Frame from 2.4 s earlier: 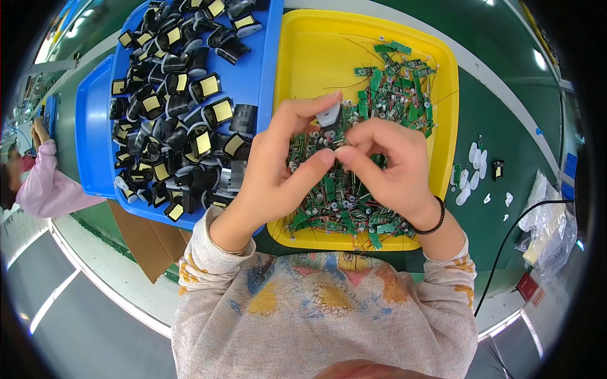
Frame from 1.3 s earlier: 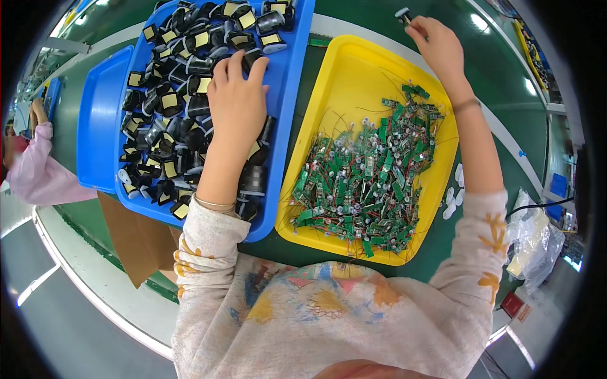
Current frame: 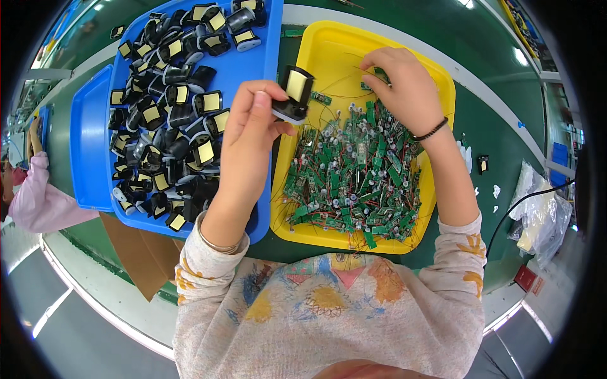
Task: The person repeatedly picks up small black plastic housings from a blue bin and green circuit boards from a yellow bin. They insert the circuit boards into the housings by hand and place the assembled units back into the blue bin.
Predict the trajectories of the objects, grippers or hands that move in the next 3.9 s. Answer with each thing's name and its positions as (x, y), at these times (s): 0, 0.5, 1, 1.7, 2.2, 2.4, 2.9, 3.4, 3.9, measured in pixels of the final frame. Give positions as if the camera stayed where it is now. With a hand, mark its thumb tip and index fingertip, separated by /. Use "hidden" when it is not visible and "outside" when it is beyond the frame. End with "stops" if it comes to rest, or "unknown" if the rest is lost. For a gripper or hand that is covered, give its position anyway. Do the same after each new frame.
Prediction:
black plastic housing with grey cap: (294, 95) (281, 89) (284, 85) (335, 103) (329, 104) (326, 102) (328, 106) (332, 105) (314, 120)
green circuit board with wires: (321, 98) (327, 101) (344, 83) (351, 106) (346, 118) (343, 122) (330, 137) (341, 125) (331, 135)
left hand: (259, 94)/(278, 95) (258, 97)/(273, 94) (256, 97)/(279, 92) (331, 143)/(323, 119) (331, 148)/(319, 124) (326, 144)/(314, 121) (317, 143)/(314, 124) (323, 146)/(317, 123) (321, 156)/(301, 146)
right hand: (366, 77)/(372, 68) (339, 102)/(345, 91) (348, 95)/(352, 85) (351, 131)/(346, 108) (349, 136)/(356, 126) (350, 144)/(352, 132) (342, 159)/(339, 147) (340, 140)/(340, 128) (332, 148)/(332, 139)

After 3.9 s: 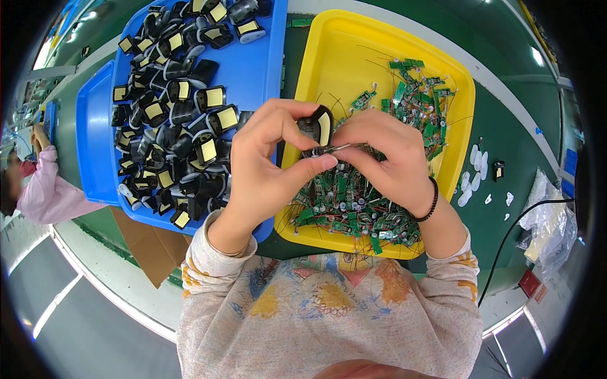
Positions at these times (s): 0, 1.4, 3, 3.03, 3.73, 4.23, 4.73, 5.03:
black plastic housing with grey cap: (318, 129) (333, 132) (314, 138) (314, 139) outside outside outside hidden
green circuit board with wires: (336, 148) (350, 143) (332, 148) (332, 147) (364, 44) outside hidden hidden
black plastic housing with grey cap: (211, 98) (211, 98) (211, 98) (211, 98) (213, 90) (293, 85) (333, 110) (339, 121)
green circuit board with wires: hidden hidden hidden hidden hidden (382, 89) (364, 121) (357, 140)
left hand: (328, 160)/(306, 150) (330, 143)/(326, 102) (320, 151)/(326, 113) (321, 150)/(326, 114) (220, 112)/(210, 104) (294, 114)/(281, 91) (333, 149)/(323, 120) (343, 162)/(331, 131)
right hand: (340, 153)/(341, 143) (352, 142)/(353, 132) (340, 151)/(343, 140) (341, 149)/(345, 138) (396, 20)/(393, 10) (372, 99)/(367, 85) (359, 129)/(372, 109) (353, 146)/(377, 141)

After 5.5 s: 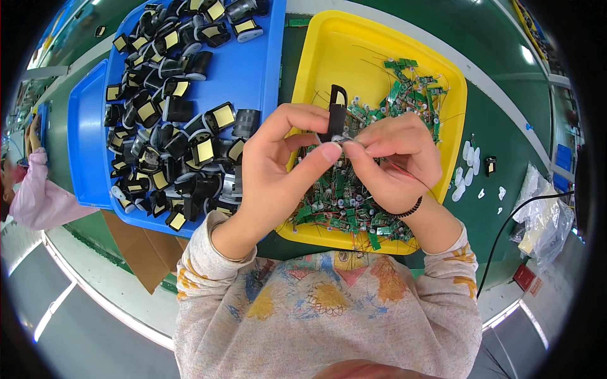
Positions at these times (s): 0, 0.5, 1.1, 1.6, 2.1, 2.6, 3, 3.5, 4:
black plastic housing with grey cap: (336, 114) (338, 122) (333, 125) (328, 123) (330, 124) (334, 119) (325, 123) (335, 60) outside
green circuit board with wires: (353, 141) (343, 153) (342, 141) (344, 135) (342, 136) (332, 144) (332, 145) (348, 73) (398, 10)
left hand: (336, 153)/(328, 128) (320, 147)/(325, 129) (331, 152)/(317, 120) (322, 140)/(306, 97) (331, 147)/(313, 103) (327, 147)/(325, 103) (319, 148)/(322, 105) (267, 91)/(259, 59) (218, 88)/(206, 77)
right hand: (346, 149)/(370, 147) (332, 160)/(347, 143) (349, 148)/(342, 130) (351, 143)/(351, 132) (349, 147)/(351, 136) (339, 152)/(349, 145) (337, 155)/(346, 146) (358, 82)/(362, 77) (403, 15)/(401, 2)

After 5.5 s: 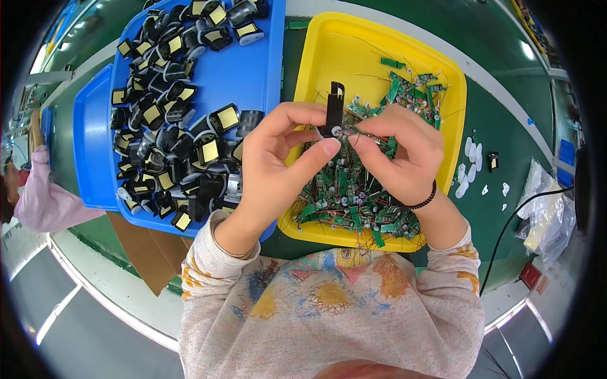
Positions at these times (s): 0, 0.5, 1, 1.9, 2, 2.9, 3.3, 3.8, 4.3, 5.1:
black plastic housing with grey cap: (334, 110) (338, 115) (340, 117) (338, 119) (328, 123) (319, 126) (317, 134) (330, 127) (333, 130) (324, 127)
green circuit board with wires: (362, 135) (358, 148) (362, 150) (352, 141) (344, 147) (334, 146) (346, 142) (351, 135) (347, 141) (334, 148)
left hand: (334, 148)/(327, 121) (334, 147)/(330, 123) (332, 148)/(330, 126) (342, 158)/(328, 133) (342, 161)/(322, 136) (337, 163)/(313, 137) (313, 134)/(309, 101) (340, 154)/(330, 102) (335, 155)/(332, 102) (323, 150)/(336, 107)
right hand: (353, 139)/(363, 130) (349, 149)/(359, 142) (347, 152)/(357, 143) (352, 143)/(355, 136) (349, 147)/(349, 140) (342, 155)/(343, 144) (352, 153)/(351, 137) (355, 145)/(357, 128) (351, 149)/(352, 145) (337, 157)/(347, 149)

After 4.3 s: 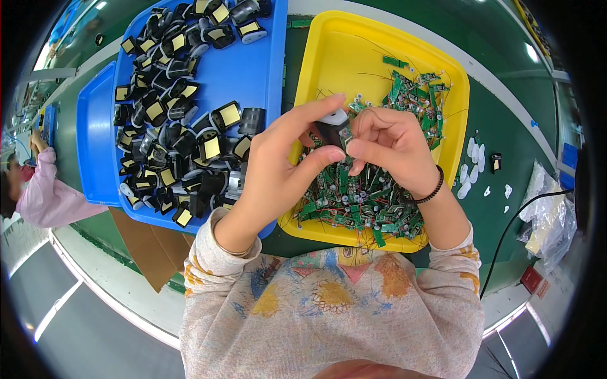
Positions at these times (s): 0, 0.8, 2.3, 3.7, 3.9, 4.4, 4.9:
black plastic housing with grey cap: (333, 128) (325, 123) outside hidden hidden hidden hidden
green circuit board with wires: (347, 139) (335, 146) hidden hidden hidden hidden hidden
black plastic housing with grey cap: hidden hidden hidden (329, 128) (349, 128) (358, 122) (348, 114)
green circuit board with wires: hidden hidden hidden (372, 115) (377, 107) (396, 124) (383, 122)
left hand: (335, 153)/(332, 99) (323, 148)/(337, 105) (203, 73)/(183, 57) (321, 112)/(329, 106) (326, 122)/(344, 115) (360, 162)/(352, 127) (348, 147)/(343, 123)
right hand: (351, 147)/(352, 143) (338, 155)/(348, 147) (403, 6)/(407, 1) (378, 119)/(373, 108) (393, 108)/(384, 99) (413, 123)/(403, 110) (381, 132)/(387, 114)

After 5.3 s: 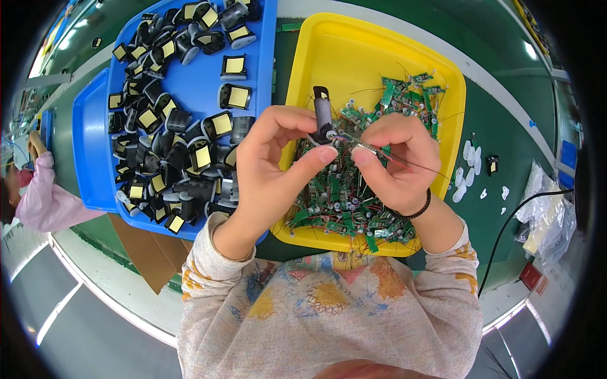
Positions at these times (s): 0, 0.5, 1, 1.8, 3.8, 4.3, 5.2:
black plastic housing with grey cap: (322, 116) (326, 114) (329, 130) (305, 127) (321, 123) (322, 113) (308, 126)
green circuit board with wires: (358, 144) (347, 148) (333, 160) (338, 141) (339, 135) (334, 140) (327, 151)
left hand: (331, 156)/(314, 125) (321, 144)/(317, 119) (315, 153)/(319, 136) (310, 140)/(294, 102) (321, 144)/(315, 104) (327, 149)/(319, 101) (334, 159)/(323, 97)
right hand: (354, 150)/(372, 145) (343, 156)/(359, 150) (332, 167)/(339, 155) (344, 154)/(342, 137) (346, 143)/(338, 137) (339, 148)/(346, 144) (334, 160)/(338, 152)

